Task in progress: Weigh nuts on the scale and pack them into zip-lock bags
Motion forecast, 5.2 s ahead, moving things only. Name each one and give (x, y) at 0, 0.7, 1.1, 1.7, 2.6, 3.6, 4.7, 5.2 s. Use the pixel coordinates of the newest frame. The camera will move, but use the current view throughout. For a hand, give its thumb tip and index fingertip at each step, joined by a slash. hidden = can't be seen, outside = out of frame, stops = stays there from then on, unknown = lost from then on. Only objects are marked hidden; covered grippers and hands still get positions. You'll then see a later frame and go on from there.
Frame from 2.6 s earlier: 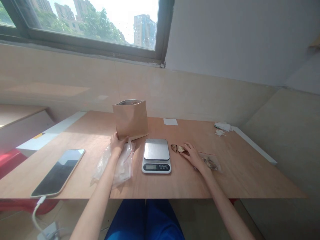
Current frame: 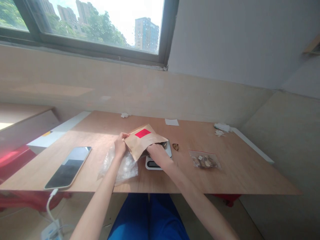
brown paper pouch with red label: (144, 140) (143, 140) (143, 139) (143, 139) (144, 139) (130, 119) (134, 119) (134, 119)
dark triangular nut piece: (175, 147) (175, 147) (175, 147) (175, 147) (175, 147) (169, 148) (167, 151) (167, 151)
left hand: (128, 139)/(129, 137) (128, 139)/(128, 137) (127, 139)/(128, 137) (128, 139)/(128, 137) (126, 140)/(129, 137) (127, 135)/(125, 134) (109, 128)/(109, 125) (129, 138)/(131, 140)
right hand: (151, 148)/(143, 149) (167, 153)/(166, 151) (161, 149)/(161, 149) (155, 148)/(148, 148) (145, 148)/(138, 148) (172, 148)/(169, 146) (173, 152)/(168, 150) (175, 156)/(170, 154)

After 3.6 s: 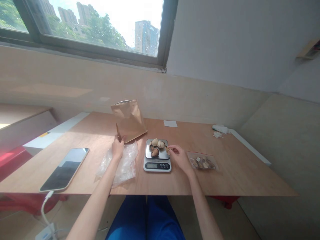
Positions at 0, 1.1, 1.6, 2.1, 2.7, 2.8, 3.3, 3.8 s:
brown paper pouch with red label: (129, 121) (133, 121) (133, 121) (133, 121) (133, 121) (134, 122) (141, 138) (142, 136)
dark triangular nut piece: (167, 150) (165, 153) (165, 153) (164, 153) (178, 149) (178, 149) (181, 155) (181, 155)
left hand: (125, 136)/(123, 136) (106, 130)/(107, 126) (127, 139)/(129, 141) (136, 152)/(134, 156) (131, 138)/(126, 133) (131, 140)/(128, 136) (127, 141)/(130, 137) (129, 143)/(128, 131)
right hand: (170, 150)/(167, 148) (171, 154)/(166, 151) (173, 158)/(168, 156) (168, 156)/(167, 150) (179, 152)/(177, 151) (180, 151)/(178, 147) (151, 146)/(145, 142) (151, 142)/(143, 143)

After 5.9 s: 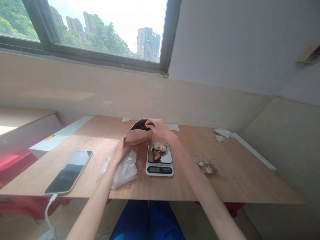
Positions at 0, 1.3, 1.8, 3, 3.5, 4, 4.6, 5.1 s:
brown paper pouch with red label: (138, 133) (137, 125) (137, 125) (139, 126) (144, 139) stops
right hand: (148, 125)/(145, 127) (174, 162)/(168, 159) (174, 164)/(170, 160) (168, 159)/(162, 155) (149, 150)/(142, 146) (146, 158)/(141, 159) (143, 145)/(138, 141) (145, 146)/(140, 147)

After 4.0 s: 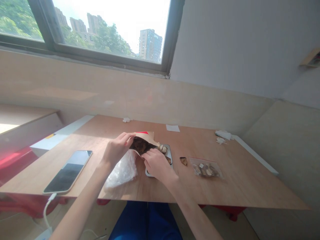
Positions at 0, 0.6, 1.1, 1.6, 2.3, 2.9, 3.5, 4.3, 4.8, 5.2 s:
brown paper pouch with red label: (142, 142) (143, 140) (144, 140) (143, 141) (144, 143) (143, 143) (141, 139) (140, 132) (141, 123) (141, 123)
dark narrow nut piece: hidden hidden hidden (170, 149) (182, 157) (165, 156) stops
left hand: (131, 138)/(134, 135) (131, 139)/(135, 139) (132, 138)/(135, 137) (130, 138)/(134, 136) (133, 141)/(134, 141) (133, 142)/(134, 140) (131, 134)/(125, 134) (130, 127)/(129, 128) (131, 135)/(129, 131) (134, 158)/(130, 159)
right hand: (146, 158)/(141, 159) (143, 145)/(139, 142) (145, 146)/(140, 147) (172, 152)/(171, 152) (184, 159)/(183, 159) (167, 156)/(163, 158) (176, 159)/(170, 159) (182, 165)/(177, 161) (182, 165)/(178, 160) (175, 167)/(170, 163)

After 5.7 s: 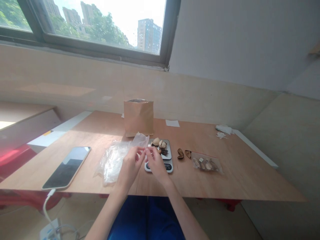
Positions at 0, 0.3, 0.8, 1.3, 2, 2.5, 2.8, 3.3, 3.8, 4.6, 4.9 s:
clear zip-lock bag: (139, 145) (139, 146) (140, 155) (143, 147) (144, 148) (144, 148) (144, 147) (139, 152) (143, 153) (141, 155) (141, 156)
rounded brown nut piece: (157, 153) (157, 153) (157, 153) (157, 153) (158, 153) (150, 152) (143, 158) hidden hidden hidden hidden
pale nut piece: (156, 141) (156, 141) (156, 141) (156, 141) (156, 141) (156, 141) (156, 141) (156, 141) (154, 141) (152, 142) (154, 135)
dark narrow nut piece: (165, 152) (165, 152) hidden hidden hidden hidden hidden (164, 152) (148, 147) hidden hidden
left hand: (145, 151)/(145, 151) (149, 156)/(149, 150) (132, 148)/(129, 150) (137, 140)/(135, 142) (139, 141)/(138, 142) (141, 141)/(138, 144) (138, 141)/(137, 145) (137, 142)/(134, 144) (140, 143)/(136, 148) (136, 146)/(134, 148) (136, 147)/(134, 148)
right hand: (147, 149)/(144, 150) (150, 148)/(144, 152) (157, 146)/(153, 148) (169, 152)/(165, 150) (159, 151)/(160, 153) (151, 149)/(150, 148) (152, 146)/(147, 146) (166, 154)/(163, 153) (151, 151)/(146, 147) (156, 144)/(151, 141) (155, 140)/(153, 136)

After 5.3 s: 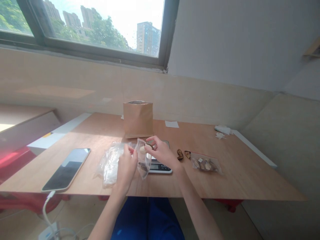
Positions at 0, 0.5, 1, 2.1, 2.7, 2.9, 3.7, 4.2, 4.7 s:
clear zip-lock bag: (143, 158) (143, 160) (146, 161) (153, 159) (163, 173) (161, 175) (156, 183) (158, 184) (160, 183)
pale nut piece: (147, 148) (144, 160) (145, 163) hidden hidden hidden hidden hidden hidden
pale nut piece: hidden (161, 146) (155, 143) hidden hidden hidden hidden hidden hidden
left hand: (137, 149)/(135, 152) (137, 151)/(133, 155) (139, 150)/(137, 153) (143, 154)/(143, 153) (155, 168)/(160, 163) (146, 164)/(152, 163) (136, 167)/(140, 169) (138, 170)/(142, 172) (140, 170)/(147, 170)
right hand: (146, 146)/(146, 142) (162, 149)/(159, 143) (156, 139)/(152, 138) (165, 158)/(164, 153) (173, 166)/(167, 158) (181, 166)/(170, 165) (179, 169)/(169, 169) (182, 170)/(174, 173) (179, 171)/(174, 173)

